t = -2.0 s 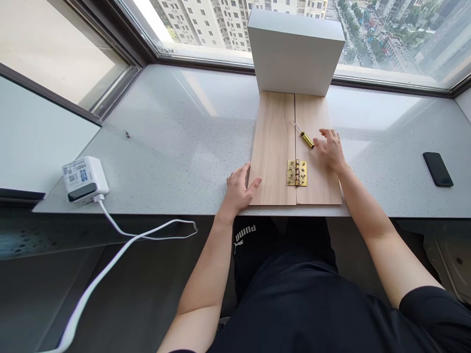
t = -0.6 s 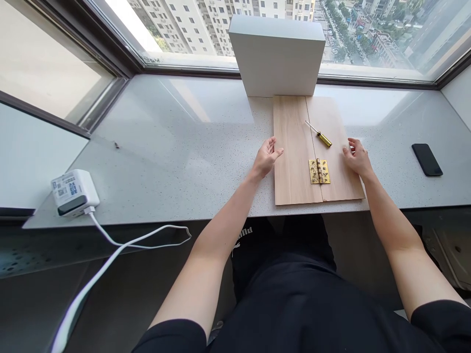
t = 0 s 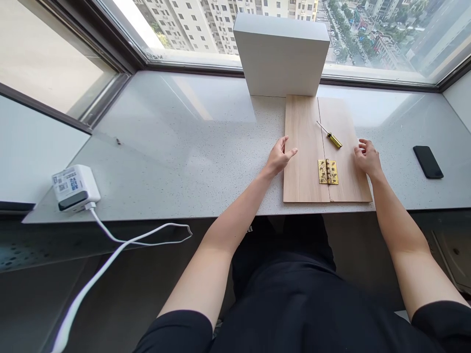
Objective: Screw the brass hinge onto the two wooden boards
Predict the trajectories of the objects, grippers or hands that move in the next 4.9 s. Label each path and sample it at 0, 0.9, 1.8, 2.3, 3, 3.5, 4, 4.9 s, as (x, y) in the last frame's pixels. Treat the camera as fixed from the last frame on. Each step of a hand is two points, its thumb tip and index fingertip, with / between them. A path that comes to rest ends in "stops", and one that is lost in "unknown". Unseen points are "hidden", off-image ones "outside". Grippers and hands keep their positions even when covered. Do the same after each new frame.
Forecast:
pair of wooden boards with brass hinge: (323, 147) (335, 147) (345, 146) stops
left hand: (296, 149)/(288, 135) (311, 151)/(301, 135) (322, 151)/(313, 135) unknown
right hand: (353, 149)/(356, 141) (362, 147)/(366, 140) (371, 145)/(376, 142) (368, 144)/(375, 141) (290, 158)/(286, 150) (276, 174)/(273, 159) (278, 180)/(275, 164) (279, 181)/(275, 165)

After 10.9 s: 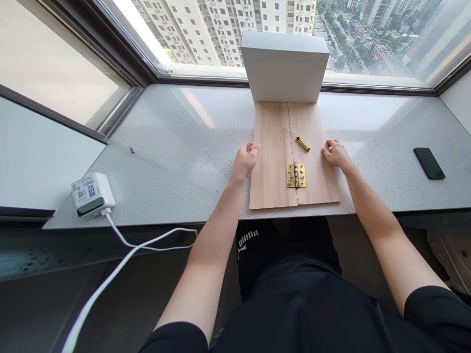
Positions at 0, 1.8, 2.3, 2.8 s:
yellow and black screwdriver: hidden (298, 150) (285, 147) (289, 147)
left hand: (257, 145)/(255, 143) (289, 167)/(290, 170) stops
right hand: (318, 149)/(322, 144) (298, 153)/(291, 138) (274, 149)/(276, 138) (285, 147)/(283, 147)

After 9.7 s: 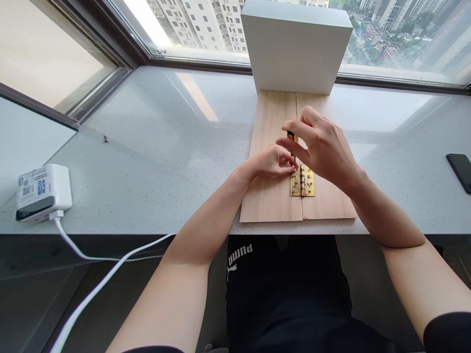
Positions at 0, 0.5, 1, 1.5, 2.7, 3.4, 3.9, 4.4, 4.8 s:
yellow and black screwdriver: (291, 143) (299, 145) (301, 147) (300, 150) (300, 149) (304, 147) (297, 150) (303, 148) (307, 150)
right hand: (279, 139)/(287, 142) (290, 136)/(295, 143) (291, 141)/(297, 144) (295, 145)/(293, 144) (296, 143)/(298, 145) (301, 147)/(302, 145) (301, 143)/(295, 150) (300, 142)/(294, 138) (300, 144)/(304, 144)

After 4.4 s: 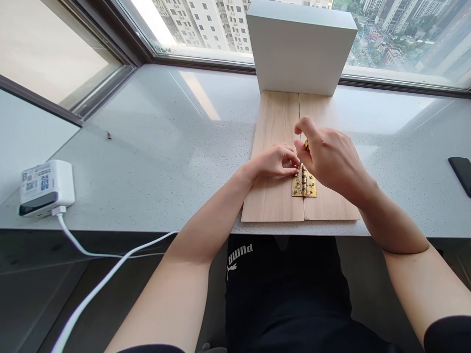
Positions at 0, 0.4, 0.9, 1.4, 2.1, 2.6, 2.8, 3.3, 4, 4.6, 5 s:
left hand: (298, 172)/(292, 172) (298, 173)/(296, 173) (287, 168)/(293, 168) (287, 166)/(290, 167) (287, 167)/(289, 169) (287, 166)/(291, 168) (287, 166)/(289, 169) (287, 167)/(284, 168) (290, 170)/(294, 169) (291, 171)/(294, 171) (295, 173)/(295, 173)
right hand: (303, 143)/(296, 139) (302, 144)/(306, 145) (304, 144)/(307, 148) (300, 147)/(304, 149) (303, 139)/(299, 141) (300, 142)/(304, 149) (308, 147)/(303, 147) (306, 151)/(293, 144) (305, 144)/(304, 148) (305, 152)/(302, 153) (310, 148)/(302, 144)

